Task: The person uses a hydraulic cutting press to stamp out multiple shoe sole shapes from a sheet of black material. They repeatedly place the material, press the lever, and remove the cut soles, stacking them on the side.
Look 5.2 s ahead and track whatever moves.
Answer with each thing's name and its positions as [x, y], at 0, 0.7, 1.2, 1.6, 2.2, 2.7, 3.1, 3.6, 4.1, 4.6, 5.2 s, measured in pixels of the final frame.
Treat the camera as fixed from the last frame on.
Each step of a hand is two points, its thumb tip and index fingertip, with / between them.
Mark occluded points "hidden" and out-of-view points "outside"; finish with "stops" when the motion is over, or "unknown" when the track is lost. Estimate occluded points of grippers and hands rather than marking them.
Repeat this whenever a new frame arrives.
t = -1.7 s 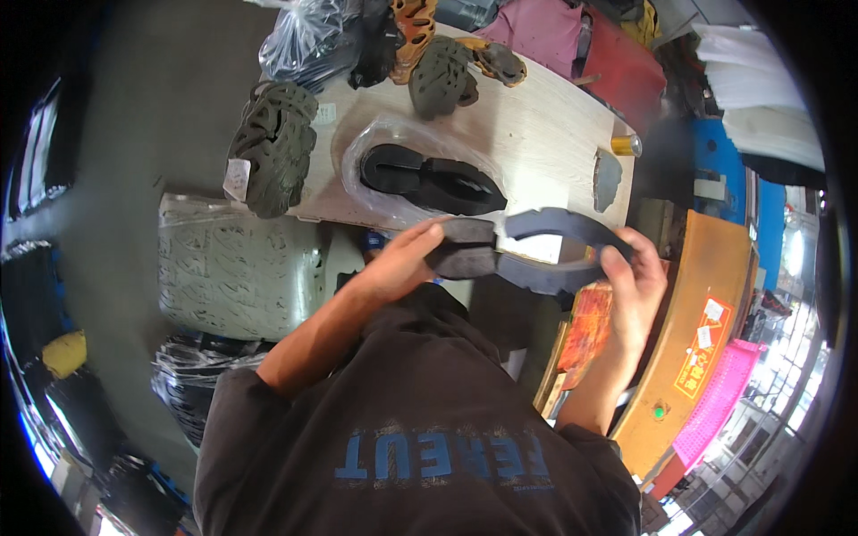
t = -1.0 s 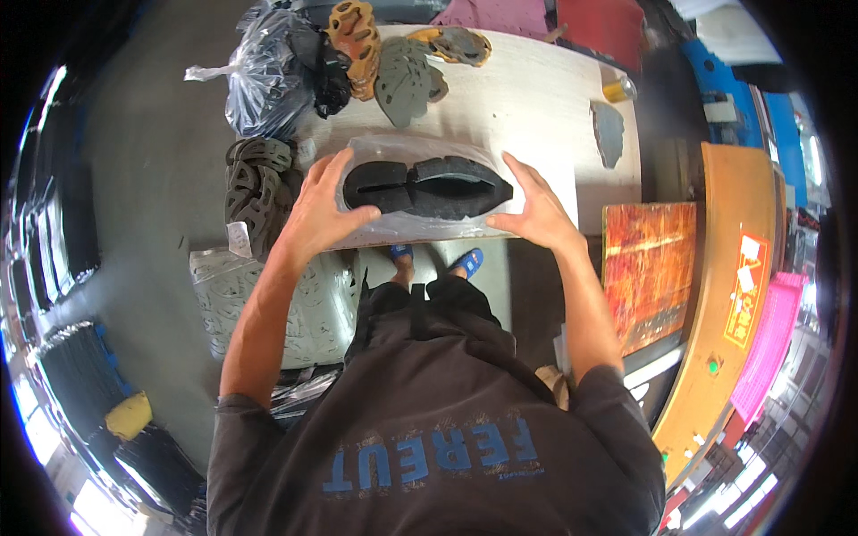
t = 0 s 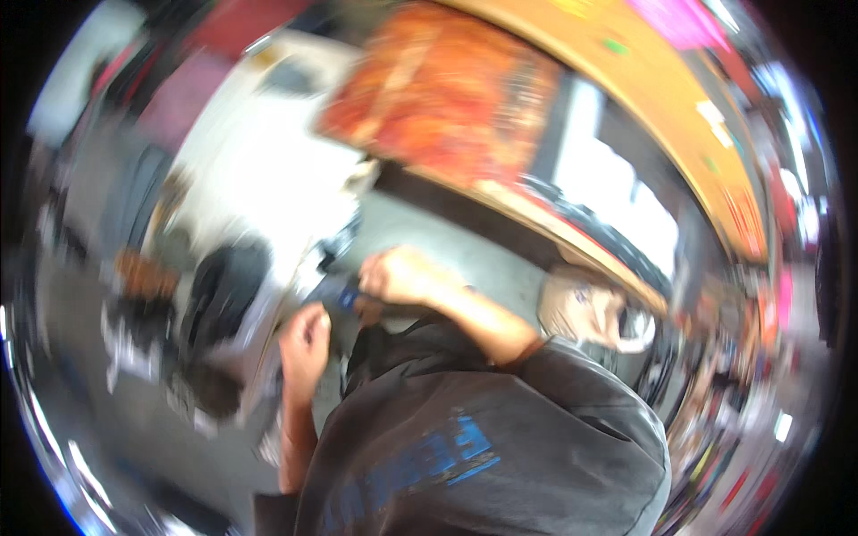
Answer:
grey sole-shaped cutting die: hidden [671, 284] [671, 284] [672, 285] [679, 261] [596, 148] [599, 146] [601, 137] [602, 128] [603, 120] [630, 160]
black material sheet: [619, 174] [652, 206] [679, 203] [655, 210] [646, 188] [648, 177] [648, 170] [646, 143] [639, 144] [643, 162] [636, 179]
red wooden sliding board: [536, 141] [536, 141] [536, 141] [536, 141] [536, 141] [536, 141] [534, 197] [567, 145] [603, 133] [656, 127] [656, 127]
left hand: [325, 322]/[320, 311] [540, 197]/[520, 177] [545, 163]/[543, 173] [537, 227]/[521, 224] [538, 201]/[524, 209] [537, 207]/[532, 216] [539, 200]/[534, 207] [559, 125]/[554, 125] [559, 121]/[556, 121] [560, 154]/[562, 139] [554, 196]/[559, 179]
right hand: [367, 288]/[374, 283] [617, 309]/[617, 302] [655, 274]/[648, 282] [666, 303]/[673, 301] [676, 259]/[680, 248] [584, 147]/[607, 136] [618, 155]/[623, 156] [589, 52]/[574, 54] [596, 158]/[595, 158] [591, 146]/[609, 131] [614, 188]/[622, 169]

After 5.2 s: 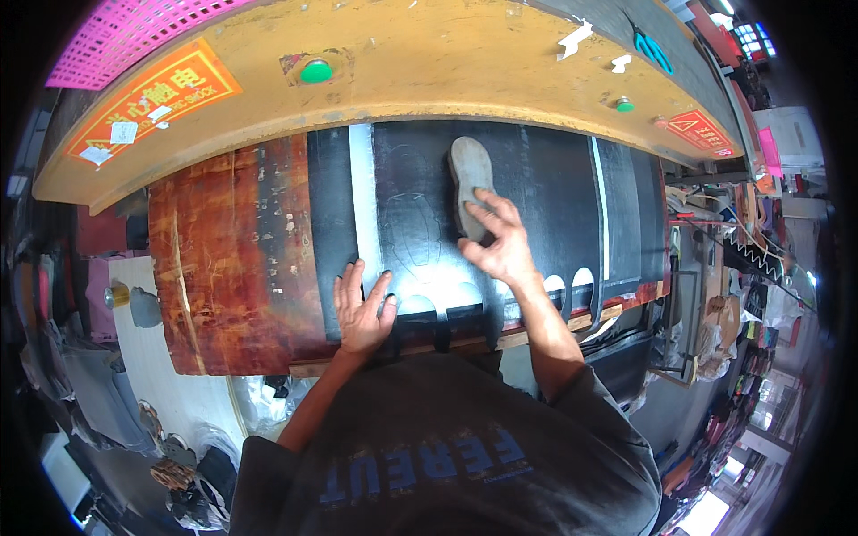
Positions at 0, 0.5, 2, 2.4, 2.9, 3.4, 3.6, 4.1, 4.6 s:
grey sole-shaped cutting die: [473, 188] [457, 140] [453, 160] [519, 188] [503, 144] hidden hidden hidden [514, 173]
black material sheet: [496, 208] [498, 172] [509, 185] [485, 210] [490, 173] [491, 145] [487, 145] [482, 153] [491, 196]
red wooden sliding board: [416, 241] [467, 187] [436, 230] [436, 230] [451, 202] [460, 159] [461, 166] [468, 184] [483, 225]
left hand: [391, 299]/[387, 275] [410, 249]/[407, 240] [425, 244]/[422, 244] [430, 280]/[426, 281] [450, 238]/[447, 234] [461, 179]/[447, 183] [461, 179]/[448, 183] [470, 224]/[458, 226] [484, 266]/[468, 279]
right hand: [464, 245]/[467, 206] [558, 150]/[568, 140] [446, 212]/[449, 172] [511, 243]/[514, 213] [568, 166]/[576, 154] [522, 154]/[525, 142] [494, 172]/[496, 163] [514, 198]/[517, 187] [523, 230]/[524, 197]

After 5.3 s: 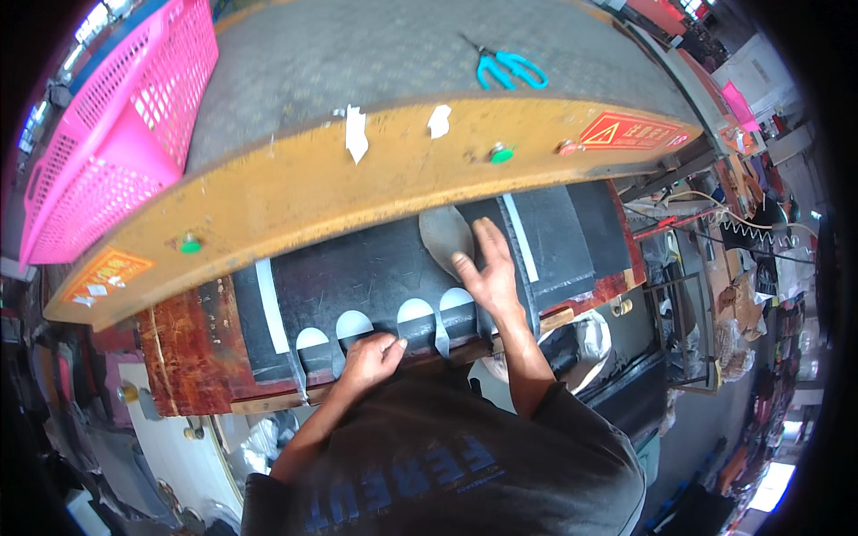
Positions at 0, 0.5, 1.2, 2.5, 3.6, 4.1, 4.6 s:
grey sole-shaped cutting die: [445, 234] [444, 229] [442, 221] [489, 218] hidden [491, 235] [572, 312]
black material sheet: [382, 275] [391, 242] [388, 249] [392, 258] [391, 246] [392, 281] [404, 285]
red wooden sliding board: [382, 301] [385, 263] [386, 289] [387, 288] [382, 283] [382, 305] [382, 305]
left hand: [402, 343]/[392, 349] [402, 274]/[394, 269] [421, 316]/[410, 318] [416, 332]/[413, 327] [421, 306]/[412, 298] [295, 378]/[289, 385] [301, 385]/[315, 391]
right hand: [463, 255]/[483, 221] [435, 251]/[438, 235] [446, 289]/[449, 273] [485, 239]/[502, 210] [473, 266]/[476, 254] [486, 278]/[496, 244] [561, 340]/[573, 317]

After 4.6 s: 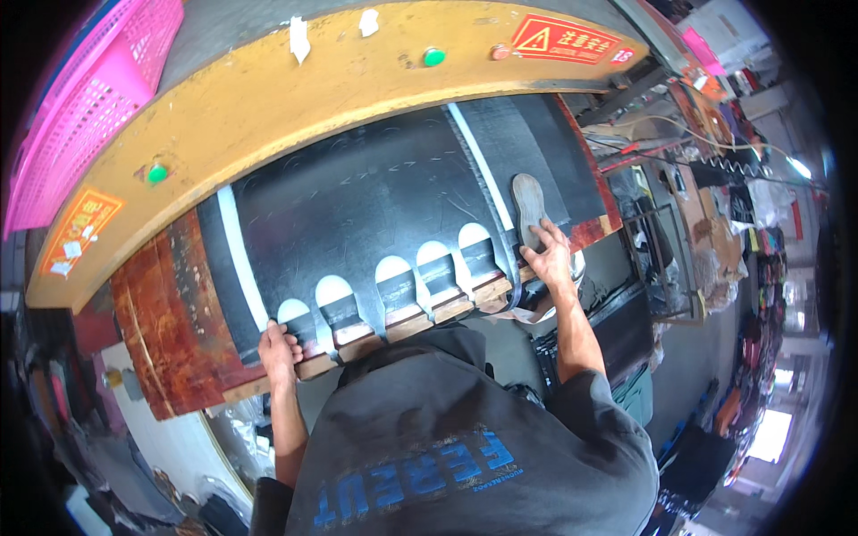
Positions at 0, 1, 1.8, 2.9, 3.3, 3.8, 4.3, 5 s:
black material sheet: [362, 208] [355, 232] [349, 243] [356, 215] [347, 212] [345, 213] [431, 151] [366, 198]
bunch of black cut shoe pieces: hidden hidden [301, 151] [337, 209] [374, 222] [398, 159] [435, 241] [430, 236]
left hand: [269, 321]/[285, 328] [277, 311]/[295, 321] [277, 324]/[271, 326] [318, 297]/[339, 319] [369, 303]/[372, 311] [372, 298]/[380, 308] [628, 356]/[621, 334] [385, 258]/[420, 280]
right hand: [527, 246]/[535, 223] [341, 327]/[298, 315] [315, 117]/[319, 135] [353, 191]/[357, 201] [417, 244]/[382, 243] [411, 144]/[402, 150] [462, 283]/[428, 265] [454, 275]/[425, 263]

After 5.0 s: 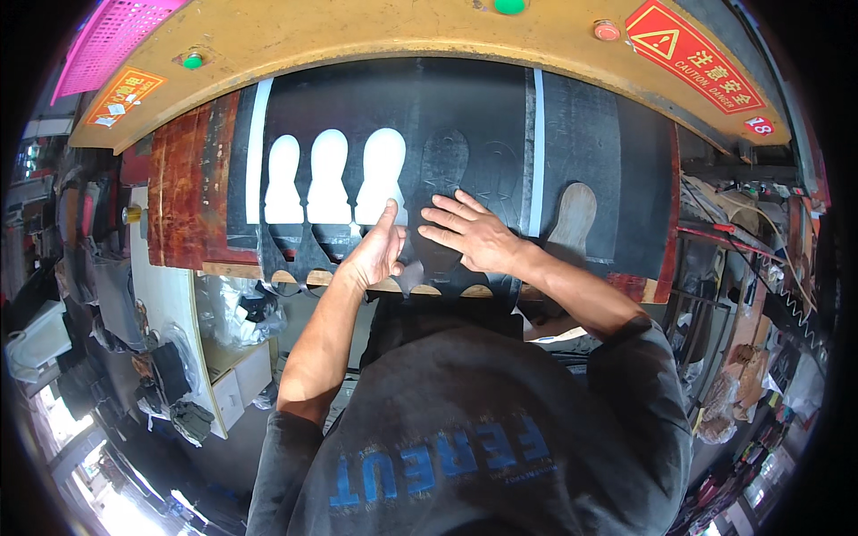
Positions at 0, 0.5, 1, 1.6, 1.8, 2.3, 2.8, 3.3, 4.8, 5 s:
black material sheet: [402, 134] [403, 125] [404, 126] [406, 115] stops
bunch of black cut shoe pieces: [446, 201] [517, 184] [526, 168] [332, 141] [313, 167] [324, 153] [336, 209] [456, 297] [161, 193] [182, 196]
left hand: [390, 203]/[422, 239] [445, 255]/[444, 258] [466, 248]/[469, 254] [325, 175]/[323, 126] [307, 192]/[307, 171] [326, 171]/[323, 160] [337, 189]/[343, 221] [459, 266]/[441, 284] [177, 197]/[169, 200] [199, 202]/[185, 196]
right hand: [453, 253]/[426, 226] [532, 230]/[506, 197] [550, 183]/[548, 184] [402, 140]/[402, 132] [380, 148]/[380, 133] [411, 140]/[400, 134] [417, 182]/[397, 176] [436, 342]/[437, 332] [468, 335]/[470, 334] [491, 329]/[491, 332]

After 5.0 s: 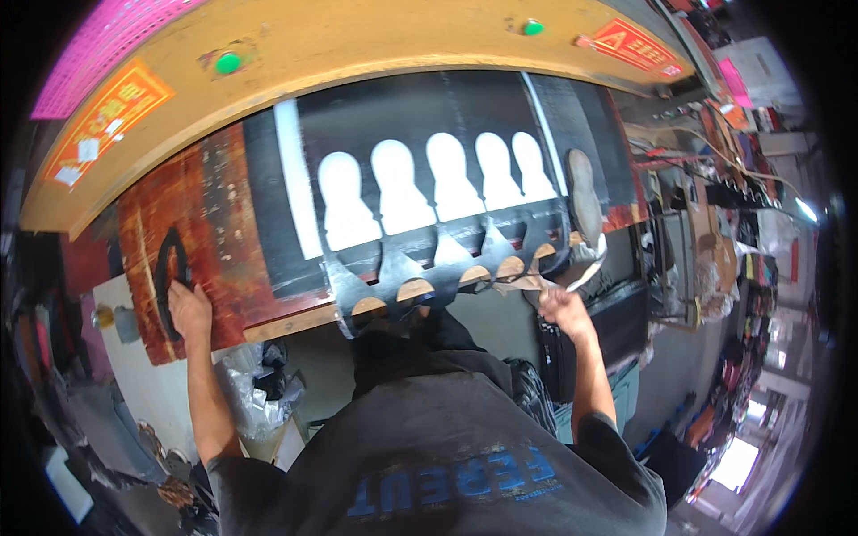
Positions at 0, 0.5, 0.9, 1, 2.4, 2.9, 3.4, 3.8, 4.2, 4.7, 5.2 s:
grey sole-shaped cutting die: [583, 197] [583, 197] [583, 197] [583, 197] [336, 148] [334, 134] [333, 122] [333, 114] [332, 141] [369, 117] hidden
black material sheet: [422, 141] [419, 144] [427, 163] [430, 169] [424, 147] [415, 121] [407, 110] [407, 119] [415, 138] [420, 128] [383, 142]
red wooden sliding board: [389, 201] [389, 201] [389, 201] [389, 201] [389, 201] [371, 150] [353, 144] [350, 157] [356, 172] [356, 172] [380, 157]
left hand: [193, 283]/[174, 280] [333, 272]/[334, 291] [329, 299]/[333, 311] [326, 299]/[330, 308] [329, 278]/[340, 283] [298, 180]/[297, 187] [295, 154]/[290, 163] [301, 186]/[298, 194] [340, 228]/[339, 221] [358, 229]/[357, 228] [344, 188]/[333, 181]
right hand: [543, 293]/[541, 297] [556, 208]/[565, 192] [565, 253]/[569, 229] [570, 244]/[577, 224] [315, 167]/[348, 117] [523, 51]/[537, 43] [406, 133]/[408, 124] [411, 151]/[417, 140] [333, 183]/[324, 145] [358, 157]/[360, 123] [496, 78]/[523, 60]

